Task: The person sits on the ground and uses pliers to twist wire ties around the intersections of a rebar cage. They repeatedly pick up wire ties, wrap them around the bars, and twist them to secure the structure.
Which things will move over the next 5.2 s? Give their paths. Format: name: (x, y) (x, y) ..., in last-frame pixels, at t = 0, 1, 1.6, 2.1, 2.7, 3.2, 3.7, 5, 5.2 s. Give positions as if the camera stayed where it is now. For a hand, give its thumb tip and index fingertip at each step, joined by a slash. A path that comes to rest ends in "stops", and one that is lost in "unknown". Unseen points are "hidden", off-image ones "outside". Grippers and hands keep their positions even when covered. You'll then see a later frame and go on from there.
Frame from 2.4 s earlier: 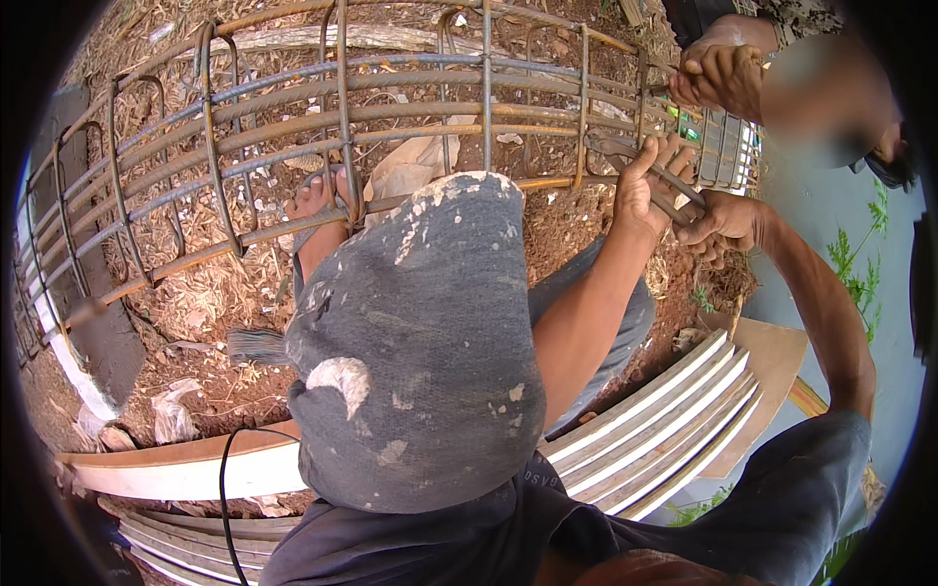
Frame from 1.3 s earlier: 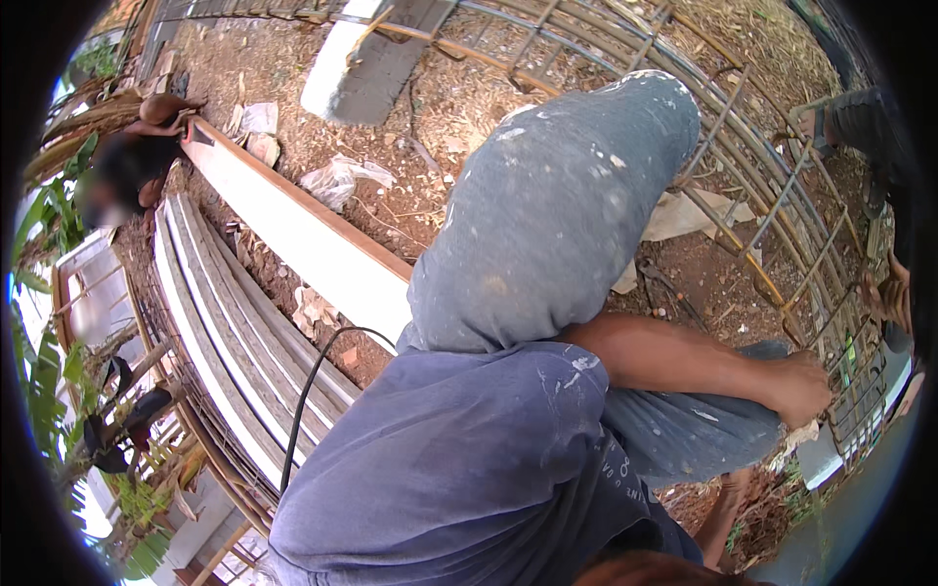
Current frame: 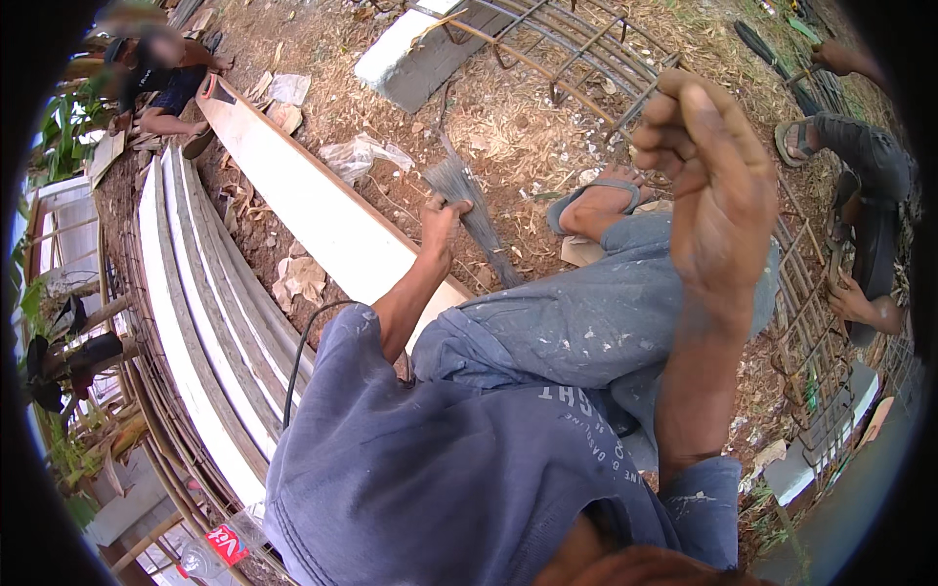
bundle of grey tie wire: (469, 205) (482, 214) (479, 213) (480, 211) (485, 212) (486, 210) (485, 210) (495, 205) (491, 202)
left hand: (471, 204)/(469, 195) (496, 235)/(487, 235) (493, 234)/(484, 236) (494, 229)/(483, 233) (498, 233)/(488, 238) (502, 233)/(495, 231) (501, 234)/(496, 229) (509, 229)/(496, 237) (509, 224)/(505, 220)
right hand: (693, 95)/(660, 76) (524, 180)/(524, 176) (524, 191)/(529, 186) (538, 197)/(545, 198) (509, 187)/(516, 189) (522, 187)/(528, 192) (522, 193)/(527, 193) (518, 170)/(519, 176) (525, 170)/(520, 182)

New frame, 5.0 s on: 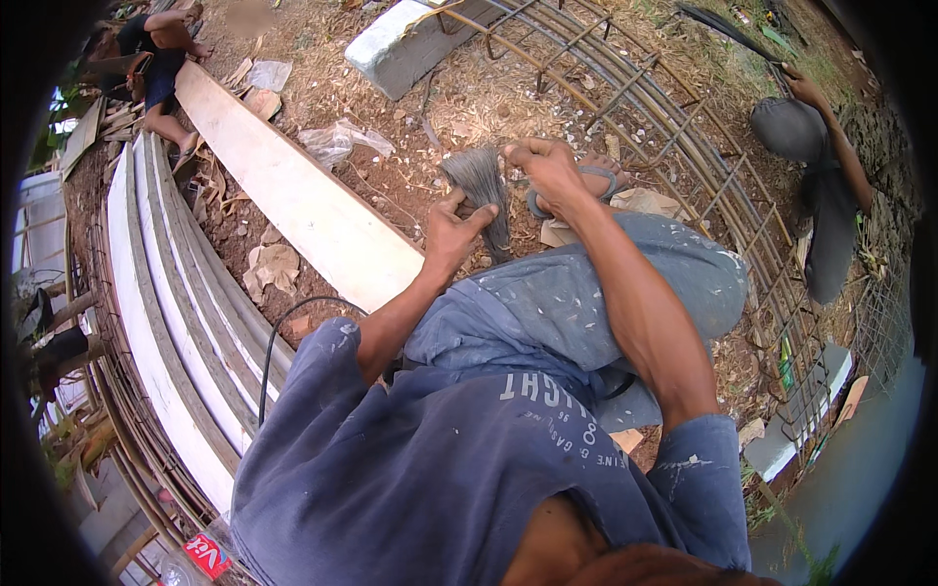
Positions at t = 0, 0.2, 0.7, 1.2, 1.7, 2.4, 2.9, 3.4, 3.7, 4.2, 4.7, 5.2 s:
bundle of grey tie wire: (482, 183) (476, 182) (461, 180) (445, 186) stops
thin strand of tie wire: hidden hidden hidden (444, 25) (548, 177) (677, 302) (694, 322) (713, 329) (709, 334) (704, 341) (741, 323) (752, 358)
left hand: (495, 206)/(481, 215) (493, 203)/(488, 201) (476, 193)/(462, 187) (328, 38)/(392, 26) outside (660, 25)/(657, 12) (646, 33)/(674, 37) (662, 89)/(676, 94) (701, 85)/(706, 92) (676, 93)/(684, 94) (709, 116)/(717, 107) (734, 154)/(730, 137)

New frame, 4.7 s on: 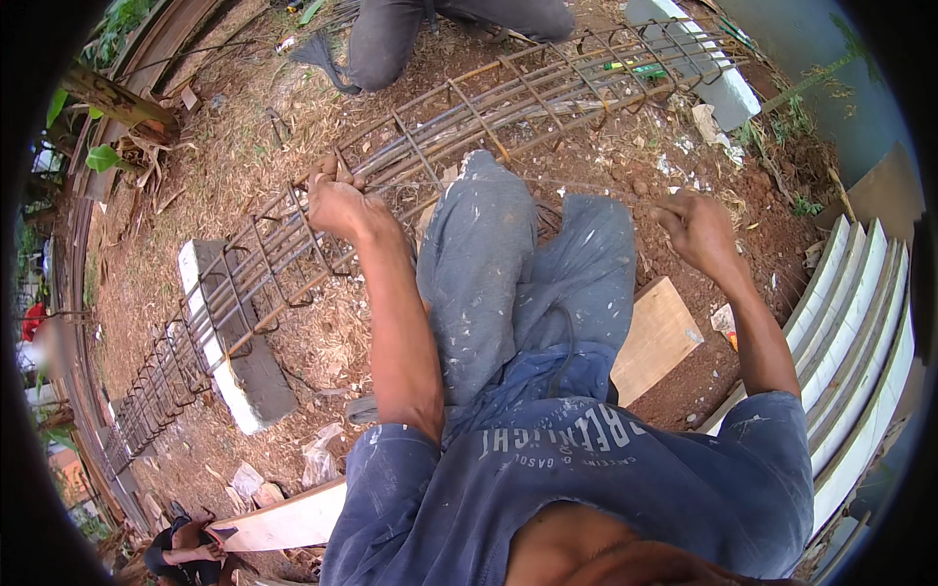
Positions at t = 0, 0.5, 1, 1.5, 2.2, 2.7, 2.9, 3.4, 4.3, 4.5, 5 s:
thin strand of tie wire: (535, 180) (570, 180) (597, 198) (725, 297) (809, 190) hidden hidden hidden (568, 272) (542, 278) (501, 287)
left hand: (323, 179)/(318, 162) (353, 168)/(344, 159) (390, 199)/(372, 179) (579, 331)/(569, 307) unknown
right hand: (655, 213)/(665, 211) (719, 215)/(705, 225) (735, 209)/(735, 197) (884, 265)/(888, 261) (734, 260)/(774, 216) (711, 295)/(676, 292) (685, 231)/(663, 240) (682, 229)/(665, 227) (673, 302)/(658, 299) (680, 231)/(669, 230) (659, 295)/(651, 301)

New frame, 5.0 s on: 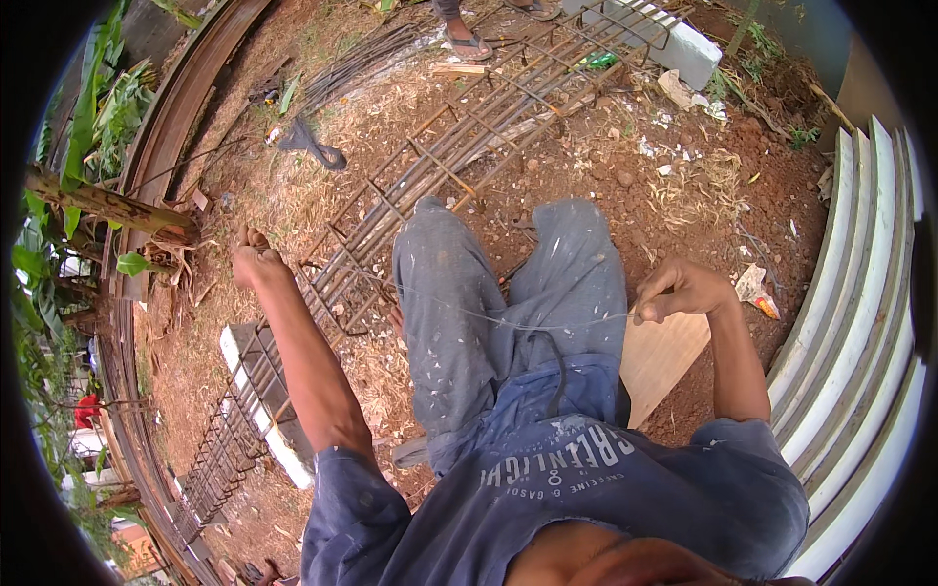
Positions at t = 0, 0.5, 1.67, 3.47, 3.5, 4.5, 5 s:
thin strand of tie wire: (484, 316) (496, 211) (884, 205) hidden hidden hidden hidden
left hand: (239, 242)/(238, 237) (272, 271)/(277, 260) outside (495, 165)/(485, 143) (495, 166)/(485, 143) (489, 143)/(463, 123) (485, 140)/(467, 121)
right hand: (644, 285)/(641, 293) (668, 197)/(668, 179) unknown

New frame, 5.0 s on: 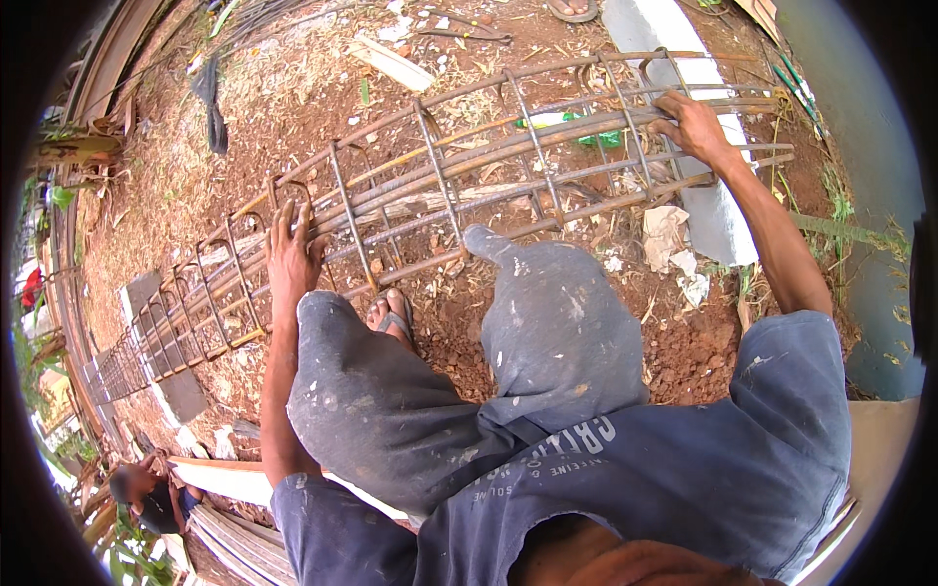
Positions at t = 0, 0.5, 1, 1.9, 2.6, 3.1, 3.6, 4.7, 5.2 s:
left hand: (322, 235)/(307, 203) (233, 377)/(218, 365) (343, 274)/(332, 269) (376, 251)/(359, 241) (366, 277)/(350, 241) (378, 266)/(373, 268) (391, 257)/(380, 243) (409, 239)/(399, 229) (389, 258)/(384, 251)
right hand: (656, 126)/(660, 104) (653, 144)/(654, 131) (645, 160)/(641, 143) (659, 154)/(666, 140) (507, 235)/(506, 238) (411, 252)/(402, 245) (444, 207)/(428, 191) (409, 201)/(408, 192) (392, 227)/(387, 221)

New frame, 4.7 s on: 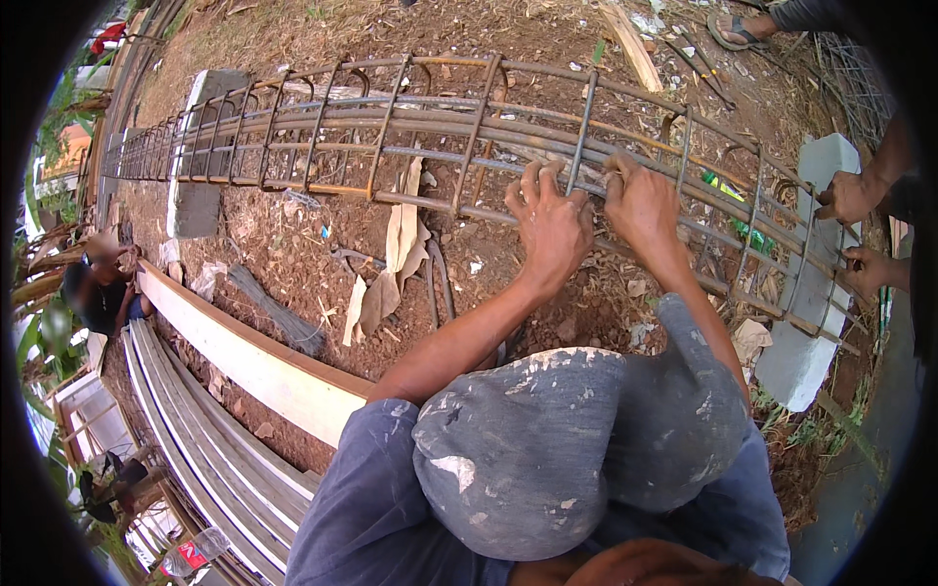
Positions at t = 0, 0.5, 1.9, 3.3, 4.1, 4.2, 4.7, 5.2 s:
tan crumpled scrap of dry leaf: (396, 256) (396, 256) (396, 256) (396, 256) (396, 256) (396, 256) (379, 273) (290, 299)
left hand: (585, 212)/(579, 196) (569, 218)/(565, 208) (536, 211)/(528, 193) (569, 197)/(564, 149) (570, 194)/(575, 150) (511, 214)/(515, 188) (436, 253)/(430, 244) (446, 292)/(418, 281)
right hand: (615, 181)/(612, 171) (586, 191)/(575, 181) (563, 194)/(565, 192) (591, 219)/(587, 208) (610, 209)/(600, 205) (642, 192)/(635, 185) (633, 203)/(626, 191) (620, 209)/(615, 198)

